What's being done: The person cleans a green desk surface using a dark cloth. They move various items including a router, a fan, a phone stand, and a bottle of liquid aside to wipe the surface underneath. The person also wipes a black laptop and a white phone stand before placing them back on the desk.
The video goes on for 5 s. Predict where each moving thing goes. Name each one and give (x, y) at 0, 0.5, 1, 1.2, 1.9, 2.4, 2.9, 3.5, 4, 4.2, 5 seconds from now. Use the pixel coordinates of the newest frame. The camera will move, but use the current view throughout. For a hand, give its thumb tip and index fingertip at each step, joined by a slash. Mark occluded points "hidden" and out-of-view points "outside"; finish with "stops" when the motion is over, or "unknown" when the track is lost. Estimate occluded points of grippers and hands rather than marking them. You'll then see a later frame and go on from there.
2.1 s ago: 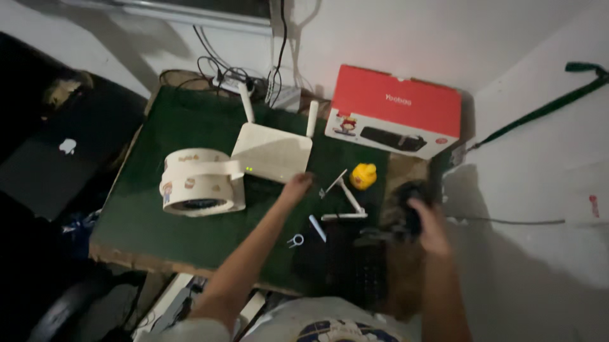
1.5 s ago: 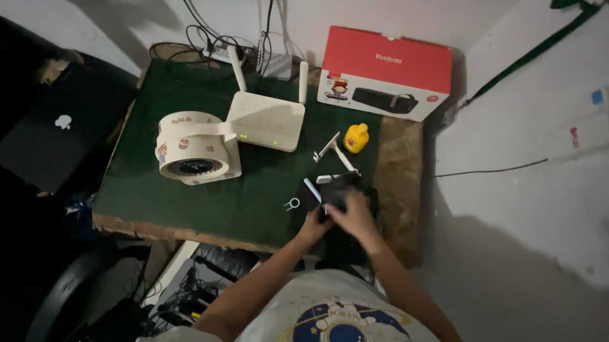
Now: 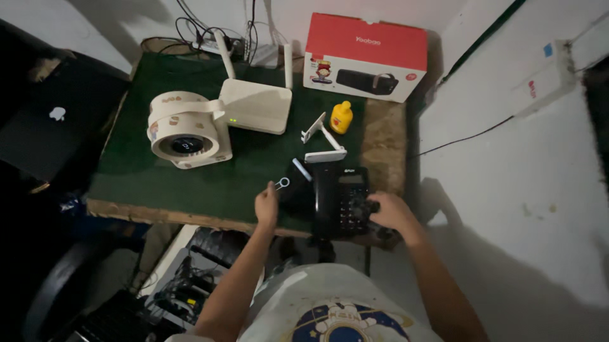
dark patterned cloth: (366, 211) (310, 189) (370, 184) (318, 164) (382, 204) (349, 206) (240, 176) (244, 214) (226, 193) (230, 183) (243, 200)
black landline telephone: (341, 200) (348, 197) (347, 201) (349, 203) (345, 196) (305, 202) (219, 217) (218, 219) (226, 216) (228, 215) (233, 211)
left hand: (272, 185)/(278, 197) (324, 219)/(315, 207) (303, 191)/(300, 182) (317, 190)/(316, 181) (337, 202)/(313, 195) (288, 204)/(276, 193) (210, 222)/(209, 221) (218, 228)/(212, 228) (223, 223)/(211, 228) (222, 224)/(210, 230) (227, 222)/(215, 227)
right hand: (372, 213)/(367, 192) (318, 206)/(314, 190) (373, 172)/(372, 167) (323, 178)/(324, 161) (382, 205)/(388, 195) (342, 202)/(339, 200) (229, 196)/(227, 175) (236, 235)/(224, 224) (218, 210)/(202, 196) (229, 195)/(209, 187) (241, 227)/(223, 217)

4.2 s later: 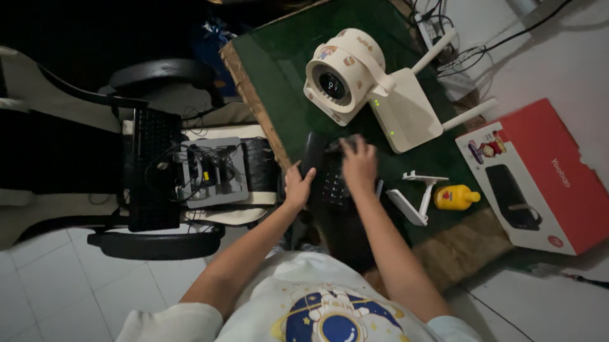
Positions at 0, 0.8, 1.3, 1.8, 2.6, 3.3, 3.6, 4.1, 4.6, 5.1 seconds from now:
dark patterned cloth: (344, 146) (339, 168) (317, 177) (335, 186) (369, 240) (380, 250) stops
black landline telephone: (329, 173) (331, 171) (332, 169) (332, 168) (347, 179) (470, 189) outside outside (527, 296) (509, 291)
left hand: (313, 170)/(298, 161) (314, 170)/(300, 161) (299, 163)/(304, 160) (314, 166)/(305, 156) (336, 173)/(323, 169) (463, 159)/(455, 173) outside/(586, 222) outside/(608, 284) (523, 273)/(514, 270) (495, 269)/(490, 255)
right hand: (346, 161)/(342, 140) (328, 192)/(326, 171) (315, 201)/(310, 180) (340, 213)/(326, 195) (377, 236)/(387, 227) (483, 247)/(479, 235) outside outside (550, 333)/(534, 322) (540, 323)/(530, 318)

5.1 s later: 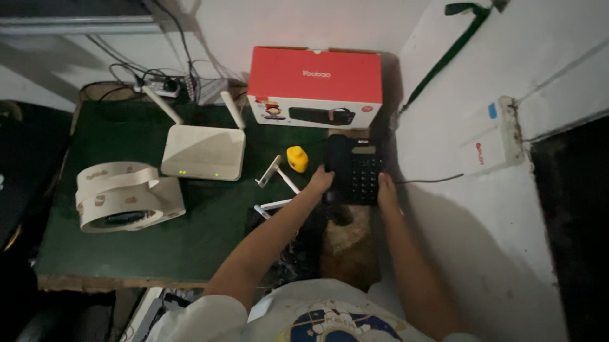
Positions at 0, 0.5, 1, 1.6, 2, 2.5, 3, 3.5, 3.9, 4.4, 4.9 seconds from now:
dark patterned cloth: (293, 258) (293, 258) (280, 256) (266, 246) (281, 236) (270, 241) (224, 241) (222, 217) (245, 247) (257, 162) (251, 195)
black landline telephone: (354, 171) (342, 167) stops
white folding phone stand: (280, 182) (280, 182) (280, 182) (280, 182) (280, 182) (280, 182) (280, 182) (280, 182) (288, 177) (229, 196) (216, 217)
left hand: (332, 171)/(325, 164) (285, 186)/(289, 190) (234, 223)/(236, 217) (233, 248)/(226, 232) (251, 229)/(250, 230) (227, 217)/(227, 217) (211, 233)/(215, 228) (195, 201)/(200, 206) (266, 206)/(266, 200) (204, 212)/(205, 206) (199, 239)/(193, 227)
right hand: (380, 169)/(381, 168) (347, 193)/(346, 194) (280, 275)/(268, 256) (260, 268)/(252, 254) (277, 257)/(272, 239) (255, 256)/(251, 235) (200, 262)/(200, 235) (213, 240)/(202, 227) (233, 260)/(226, 240) (250, 171)/(248, 150) (255, 196)/(239, 179)

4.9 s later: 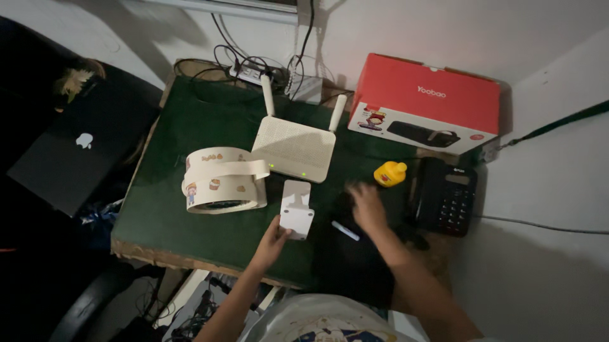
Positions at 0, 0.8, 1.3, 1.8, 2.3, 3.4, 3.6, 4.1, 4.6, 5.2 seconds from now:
white router with two antennas: (294, 149) (294, 149) (301, 146) (302, 138) (355, 78) (405, 83) (401, 83) (391, 85) stops
left hand: (288, 230)/(282, 216) (277, 243)/(280, 226) (264, 122)/(263, 122) (266, 135)/(263, 122) (306, 80)/(301, 66) (359, 78)/(355, 69) (354, 81)/(349, 71) (345, 99)/(339, 80) (284, 224)/(279, 190) (195, 272)/(213, 243)
right hand: (358, 205)/(348, 184) (341, 173)/(338, 163) (330, 161)/(335, 160) (332, 157)/(337, 153) (397, 96)/(397, 94) (443, 98)/(439, 98) (441, 98)/(438, 96) (411, 120)/(403, 119) (301, 200)/(284, 182) (211, 284)/(202, 249)

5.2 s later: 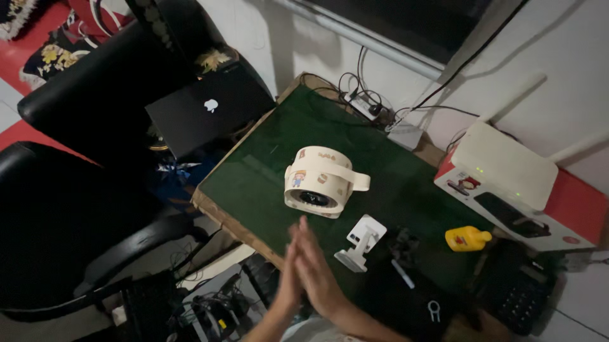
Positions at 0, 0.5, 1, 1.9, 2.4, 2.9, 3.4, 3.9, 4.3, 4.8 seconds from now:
white folding phone stand: (361, 243) (361, 243) (361, 243) (361, 243) (361, 243) (361, 243) (361, 243) (361, 243) (419, 253) (337, 211)
cream portable fan with stickers: (321, 181) (317, 182) (320, 190) outside (608, 209) (597, 212) (580, 205) (597, 235) stops
left hand: (283, 247)/(298, 233) (280, 190)/(280, 177) (304, 174)/(304, 170) outside outside outside outside (422, 169)/(428, 165) (392, 273)/(404, 255) (337, 242)/(324, 218)
right hand: (298, 262)/(300, 230) (348, 193)/(357, 171) (349, 177)/(354, 171) outside outside outside outside (472, 220)/(477, 207) (422, 264)/(410, 246) (332, 219)/(328, 207)

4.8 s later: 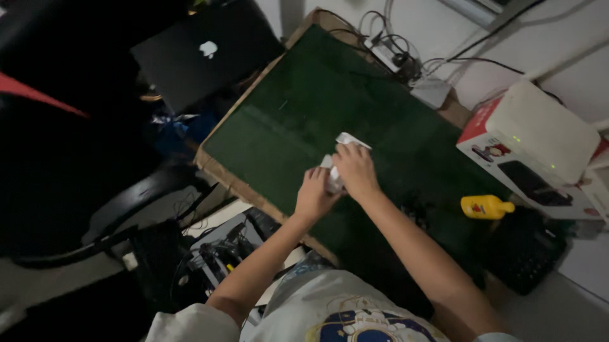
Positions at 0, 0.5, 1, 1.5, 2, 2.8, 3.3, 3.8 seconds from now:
dark patterned cloth: (415, 209) (406, 204) (376, 146) (432, 143) (430, 131) (390, 77) (385, 90) (333, 91)
white folding phone stand: (343, 161) (316, 147) (332, 161) stops
white power strip with plugs: (386, 53) (386, 53) (386, 53) (386, 53) (386, 53) (386, 53) (386, 53) (377, 45)
left hand: (343, 194)/(329, 170) (312, 172)/(303, 152) (323, 180)/(320, 162) (308, 166)/(318, 150) (366, 102)/(373, 94) (342, 62)/(342, 54) (341, 53)/(341, 48) (362, 30)/(362, 26)
right hand: (338, 171)/(334, 157) (395, 215)/(415, 193) (368, 151)/(377, 130) (419, 144)/(432, 123) (415, 142)/(416, 121) (383, 94)/(383, 74) (378, 108)/(371, 94) (334, 110)/(320, 99)

